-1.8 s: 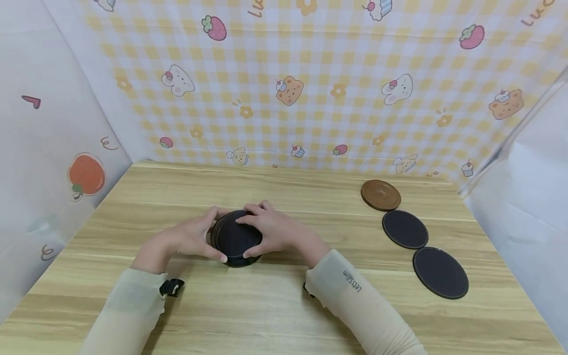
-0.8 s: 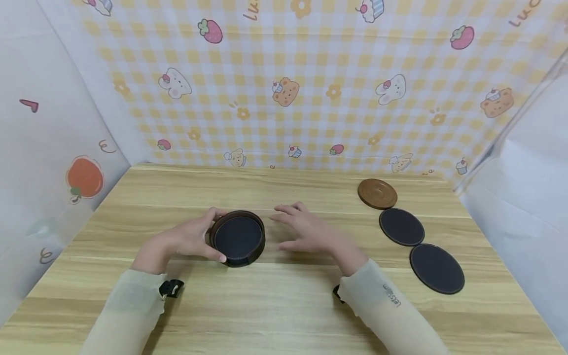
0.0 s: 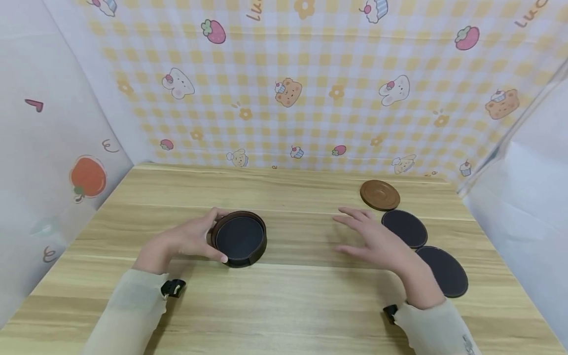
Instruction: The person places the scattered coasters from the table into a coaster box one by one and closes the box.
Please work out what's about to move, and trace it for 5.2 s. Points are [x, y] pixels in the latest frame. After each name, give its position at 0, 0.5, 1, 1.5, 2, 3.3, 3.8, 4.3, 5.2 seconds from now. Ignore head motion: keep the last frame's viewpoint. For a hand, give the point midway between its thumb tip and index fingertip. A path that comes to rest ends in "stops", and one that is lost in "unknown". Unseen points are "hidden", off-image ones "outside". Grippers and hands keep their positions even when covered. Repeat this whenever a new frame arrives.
black round coaster: [442, 271] [442, 271] [442, 271] [442, 271] [442, 271] [436, 274] [430, 274] [421, 271] [388, 259]
right hand: [332, 234] [380, 240] [424, 254] [447, 267] [442, 274] [436, 281] [430, 283] [419, 279] [386, 267]

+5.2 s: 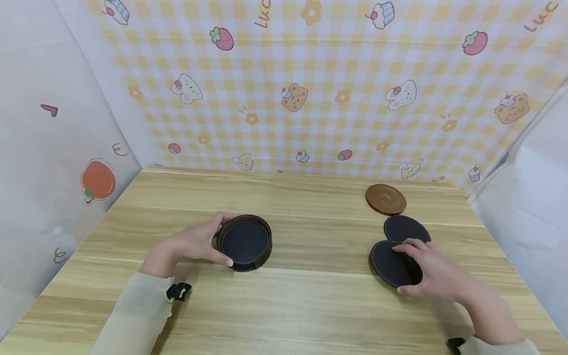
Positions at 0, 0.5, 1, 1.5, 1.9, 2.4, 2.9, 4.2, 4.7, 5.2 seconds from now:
black round coaster: [396, 264] [373, 258] [351, 252] [323, 248] [303, 247] [282, 247] [264, 247] [242, 238] stops
right hand: [393, 272] [371, 265] [349, 259] [320, 254] [300, 253] [279, 253] [261, 252] [239, 244] [242, 244] [263, 240]

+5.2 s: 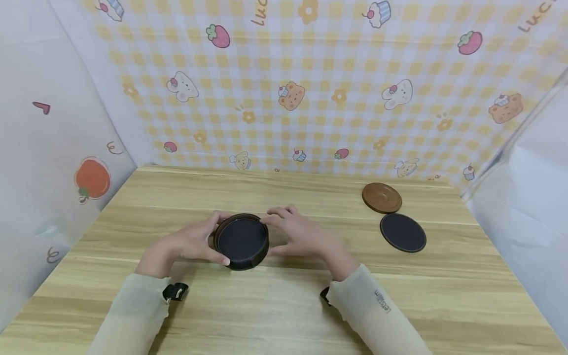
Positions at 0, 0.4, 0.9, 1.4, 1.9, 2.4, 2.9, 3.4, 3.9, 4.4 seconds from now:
right hand: [260, 239] [287, 232] [322, 224] [351, 224] [378, 227] [392, 228] [393, 232] [392, 235] stops

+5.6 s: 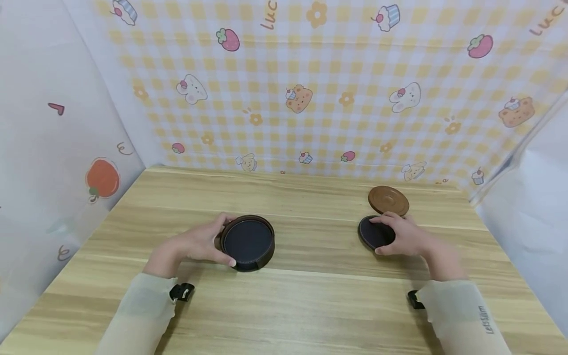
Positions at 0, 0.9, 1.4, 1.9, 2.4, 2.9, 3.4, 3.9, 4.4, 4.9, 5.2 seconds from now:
black round coaster: [379, 234] [332, 229] [300, 227] [269, 233] [249, 235] [244, 237] [244, 239] stops
right hand: [370, 237] [324, 234] [291, 232] [262, 240] [243, 242] [236, 246] [238, 247] [253, 243] [285, 233] [334, 222] [362, 214]

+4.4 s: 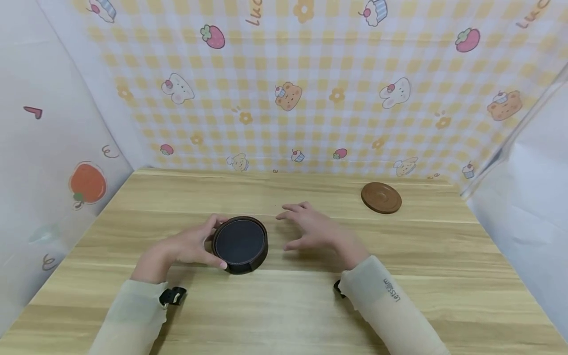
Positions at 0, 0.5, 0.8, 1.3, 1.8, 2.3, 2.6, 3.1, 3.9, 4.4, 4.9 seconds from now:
brown round lid: [381, 197] [381, 197] [381, 197] [381, 197] [381, 197] [379, 196] [378, 197] [377, 200] [368, 207] [354, 208] [335, 210]
right hand: [277, 233] [327, 221] [355, 212] [370, 206] [375, 206] [373, 204] [372, 204] [371, 207] [363, 214] [350, 217] [331, 219]

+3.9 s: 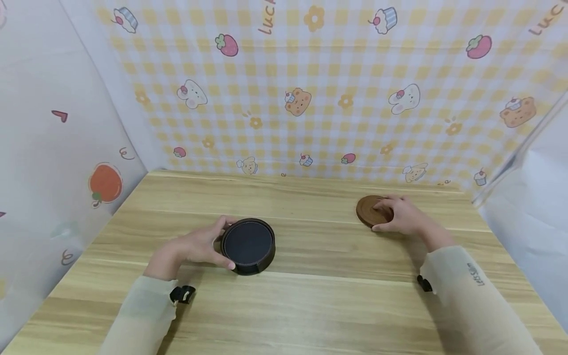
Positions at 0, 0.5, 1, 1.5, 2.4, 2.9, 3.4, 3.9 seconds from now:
brown round lid: [375, 211] [361, 212] [342, 213] [318, 216] [264, 228] [246, 238] stops
right hand: [371, 219] [357, 221] [339, 222] [313, 228] [261, 241] [244, 251] stops

